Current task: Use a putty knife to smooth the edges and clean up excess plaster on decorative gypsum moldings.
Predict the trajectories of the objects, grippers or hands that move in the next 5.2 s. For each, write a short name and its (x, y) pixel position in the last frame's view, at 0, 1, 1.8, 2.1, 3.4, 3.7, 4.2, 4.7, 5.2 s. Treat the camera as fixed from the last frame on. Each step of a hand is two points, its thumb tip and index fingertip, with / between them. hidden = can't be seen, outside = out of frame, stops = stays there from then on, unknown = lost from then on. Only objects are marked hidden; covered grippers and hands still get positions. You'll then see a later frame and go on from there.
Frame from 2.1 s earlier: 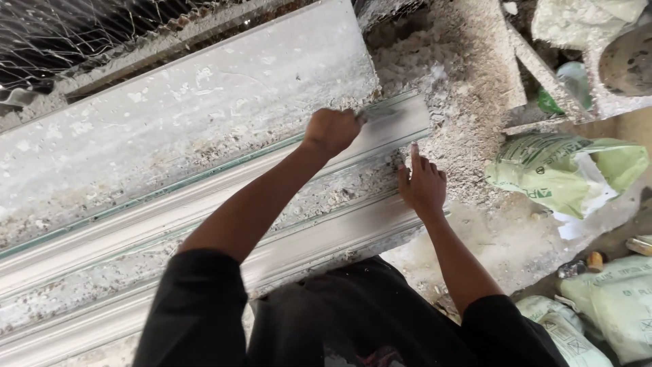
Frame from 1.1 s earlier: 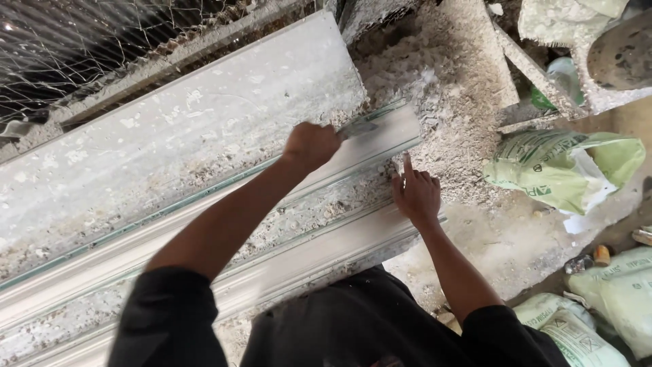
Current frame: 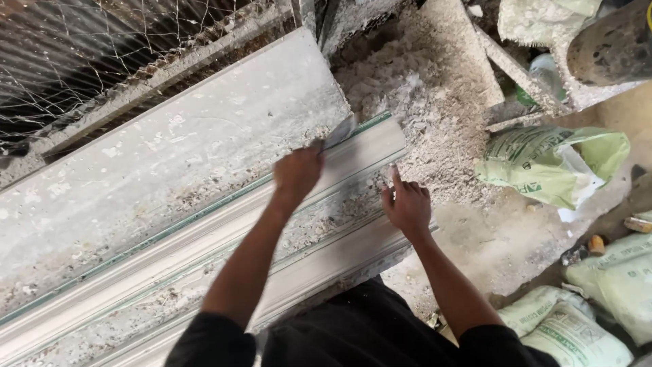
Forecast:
metal putty knife: (330, 139) (318, 98) (355, 69) (301, 81) outside outside outside outside outside
left hand: (324, 154)/(319, 145) (309, 97)/(307, 81) (343, 78)/(335, 80) (293, 87)/(287, 100) outside outside outside outside outside
right hand: (386, 188)/(393, 166) (389, 186)/(397, 163) (385, 186)/(393, 162) (384, 184)/(392, 160) (331, 196)/(320, 175) (237, 279)/(216, 270) outside outside outside

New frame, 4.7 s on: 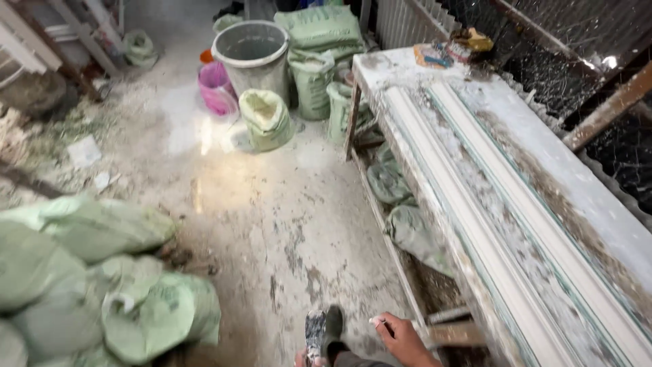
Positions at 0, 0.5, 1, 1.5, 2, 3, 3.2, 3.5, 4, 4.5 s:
metal putty knife: (315, 339) (309, 148) (376, 103) (440, 103) (439, 89) (439, 87) (440, 91) (431, 66) (444, 74) (446, 85)
left hand: (329, 339)/(321, 330) (311, 153)/(311, 161) (377, 102)/(378, 111) (427, 100)/(424, 105) (433, 88)/(437, 86) (430, 83)/(432, 85) (430, 90)/(431, 92) (426, 65)/(430, 60) (434, 67)/(430, 71) (440, 77)/(441, 82)
right hand: (376, 325)/(375, 325) (381, 153)/(382, 150) (358, 111)/(380, 102) (436, 110)/(445, 109) (440, 92)/(445, 95) (440, 84)/(443, 89) (442, 87)/(445, 93) (429, 71)/(434, 73) (443, 121)/(455, 123) (464, 168)/(475, 179)

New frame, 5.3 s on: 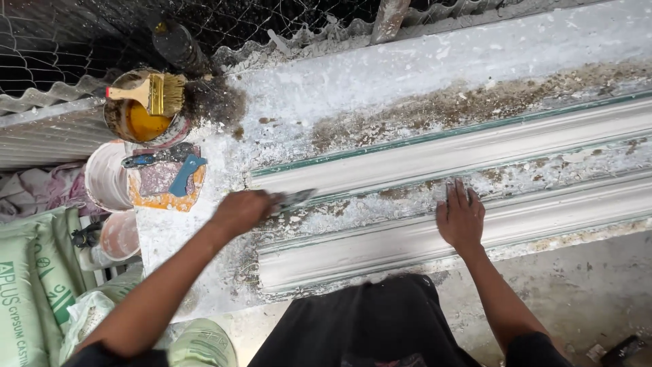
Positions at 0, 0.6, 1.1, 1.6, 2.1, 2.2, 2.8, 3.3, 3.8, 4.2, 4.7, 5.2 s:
metal putty knife: (286, 200) (331, 187) (380, 190) (368, 197) (372, 196) (349, 193) (428, 167) (551, 150) (398, 180) (619, 153) (494, 176) (543, 173)
left hand: (275, 207)/(278, 202) (318, 193)/(333, 185) (362, 201)/(372, 189) (358, 206)/(365, 198) (367, 205)/(368, 196) (345, 209)/(345, 203) (414, 176)/(405, 175) (527, 158)/(520, 156) (402, 186)/(390, 177) (594, 162)/(588, 162) (484, 187)/(489, 174) (522, 182)/(536, 172)
right hand: (439, 203)/(448, 185) (440, 202)/(447, 184) (440, 200)/(449, 183) (466, 203)/(470, 186) (467, 204)/(469, 188) (467, 204)/(469, 188) (508, 203)/(508, 190) (590, 179)/(598, 162) (590, 184)/(597, 169) (588, 188)/(597, 174) (600, 187)/(606, 173) (599, 187)/(602, 173)

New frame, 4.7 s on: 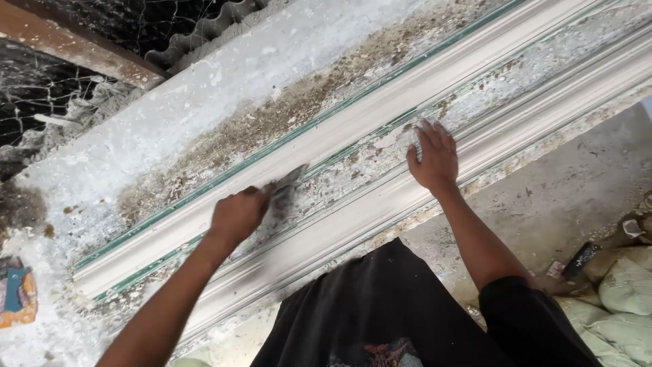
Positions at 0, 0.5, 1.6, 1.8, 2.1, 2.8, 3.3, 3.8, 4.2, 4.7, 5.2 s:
metal putty knife: (280, 183) (330, 163) (466, 94) (378, 138) (485, 83) (381, 135) (547, 28) (564, 17) (529, 50) (539, 52) (569, 37)
left hand: (269, 199)/(277, 182) (308, 180)/(324, 163) (454, 111)/(455, 103) (386, 146)/(374, 138) (474, 97)/(465, 98) (381, 144)/(366, 136) (530, 47)/(522, 46) (547, 24)/(543, 33) (521, 58)/(517, 56) (513, 76)/(528, 53) (546, 53)/(561, 36)
right hand: (411, 148)/(417, 131) (412, 148)/(415, 131) (551, 92)/(553, 76) (583, 65)/(589, 44) (578, 69)/(583, 46) (582, 79)/(586, 60) (581, 73)/(587, 50) (650, 16)/outside (648, 11)/outside outside outside

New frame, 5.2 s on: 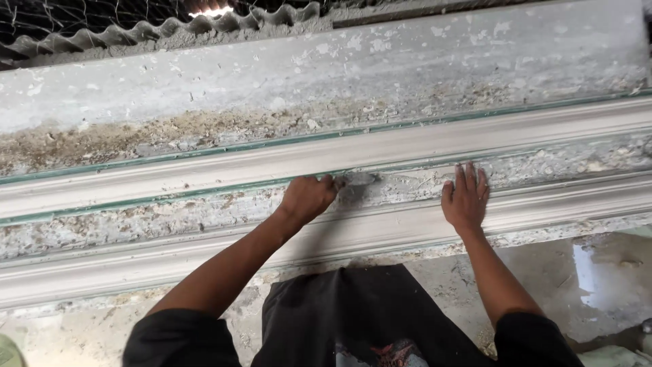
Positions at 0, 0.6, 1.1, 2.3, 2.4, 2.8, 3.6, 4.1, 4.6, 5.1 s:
metal putty knife: (346, 180) (354, 175) (358, 175) (363, 185) (362, 175) (342, 171) (374, 165) (369, 167) (384, 165) (348, 166)
left hand: (322, 187)/(341, 177) (332, 184)/(345, 171) (335, 181)/(346, 170) (349, 198)/(358, 179) (346, 189)/(354, 171) (331, 183)/(331, 172) (352, 174)/(364, 164) (354, 177)/(364, 164) (369, 174)/(381, 165) (337, 175)/(346, 163)

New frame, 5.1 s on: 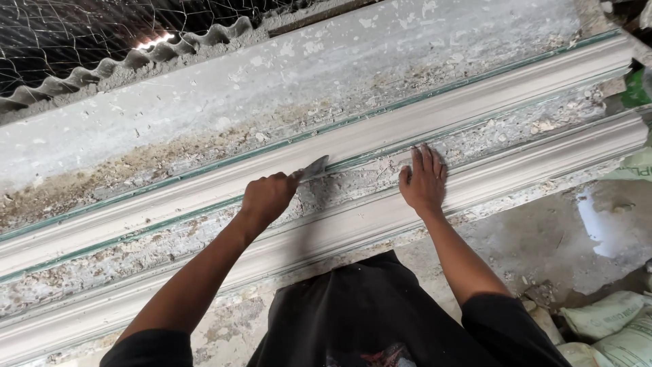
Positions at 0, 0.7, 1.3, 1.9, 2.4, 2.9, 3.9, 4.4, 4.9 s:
metal putty knife: (307, 171) (336, 164) (355, 173) (357, 162) (415, 141) (437, 129) (481, 117) (422, 149) (442, 142)
left hand: (297, 183)/(304, 170) (330, 173)/(325, 169) (338, 184)/(360, 165) (356, 171)/(347, 165) (400, 153)/(401, 140) (427, 137)/(432, 128) (461, 126)/(458, 129) (416, 159)/(401, 158) (439, 150)/(421, 154)
right hand: (406, 168)/(415, 148) (495, 145)/(510, 124) (524, 134)/(528, 117) (523, 135)/(526, 118) (530, 135)/(534, 118) (532, 135)/(538, 118) stops

